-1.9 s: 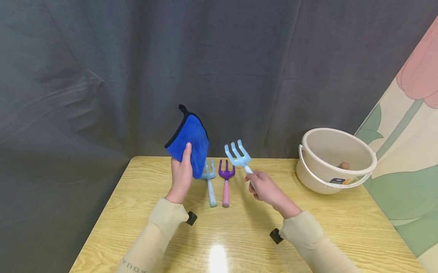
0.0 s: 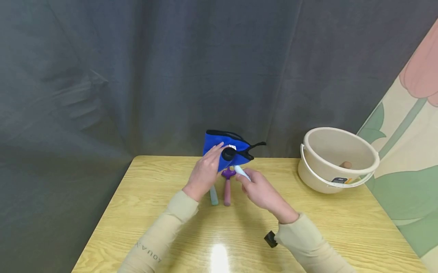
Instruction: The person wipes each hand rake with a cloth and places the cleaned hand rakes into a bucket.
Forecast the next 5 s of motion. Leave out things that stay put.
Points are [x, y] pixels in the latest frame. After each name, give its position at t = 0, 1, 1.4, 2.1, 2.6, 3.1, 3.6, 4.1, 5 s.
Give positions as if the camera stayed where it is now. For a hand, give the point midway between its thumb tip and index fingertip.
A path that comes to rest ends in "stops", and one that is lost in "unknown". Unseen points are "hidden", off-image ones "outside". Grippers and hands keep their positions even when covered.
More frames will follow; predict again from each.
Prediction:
blue cloth with black trim: [227, 149] [189, 130] [220, 148] [222, 153] [217, 148] [221, 151] [224, 154] [217, 145] [223, 151]
left hand: [232, 157] [190, 128] [224, 151] [237, 164] [225, 163] [234, 159] [236, 165] [225, 158] [236, 159]

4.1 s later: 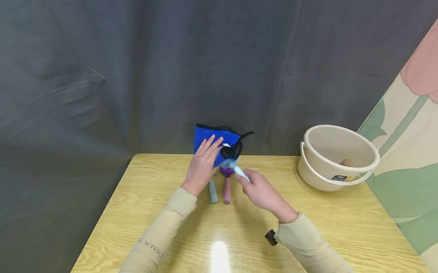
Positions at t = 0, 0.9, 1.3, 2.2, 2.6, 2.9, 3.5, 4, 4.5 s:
blue cloth with black trim: [216, 143] [222, 149] [225, 150] [220, 145] [227, 153] [227, 153] [219, 145] [204, 148] [199, 148]
light blue hand rake: [235, 168] [239, 169] [244, 169] [236, 167] [243, 172] [245, 173] [235, 168] [239, 168] [235, 169]
left hand: [225, 156] [236, 157] [238, 162] [231, 156] [237, 159] [239, 164] [221, 152] [200, 138] [198, 146]

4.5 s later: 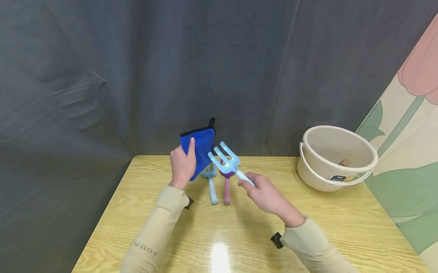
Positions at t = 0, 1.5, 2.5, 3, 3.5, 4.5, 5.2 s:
blue cloth with black trim: [199, 149] [225, 166] [210, 158] [215, 157] [225, 166] [215, 158] [214, 159]
left hand: [198, 147] [224, 159] [213, 156] [223, 161] [228, 165] [213, 148] [215, 149]

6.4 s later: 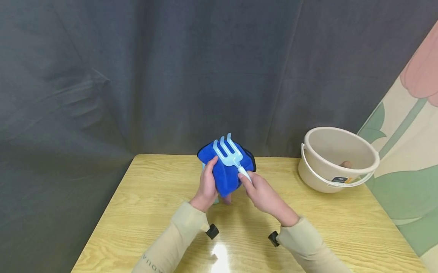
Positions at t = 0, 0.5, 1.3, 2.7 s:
blue cloth with black trim: [227, 167] [210, 159] [214, 158] [232, 170]
light blue hand rake: [239, 165] [236, 175] [235, 174] [243, 160]
left hand: [223, 155] [209, 149] [211, 151] [231, 162]
right hand: [247, 181] [248, 191] [246, 191] [253, 174]

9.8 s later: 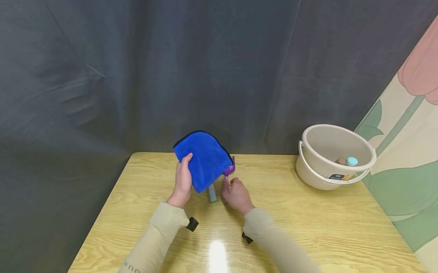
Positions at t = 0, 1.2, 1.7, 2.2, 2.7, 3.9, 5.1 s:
blue cloth with black trim: [203, 159] [202, 159] [201, 159] [195, 147] [221, 148] [225, 153] [214, 150]
purple hand rake with pink handle: [227, 177] [238, 178] [245, 168] [244, 167] [238, 170] [242, 174] [233, 174]
left hand: [198, 153] [194, 153] [195, 153] [198, 145] [229, 157] [235, 164] [228, 159]
right hand: [233, 183] [240, 187] [249, 179] [248, 179] [241, 179] [244, 179] [239, 185]

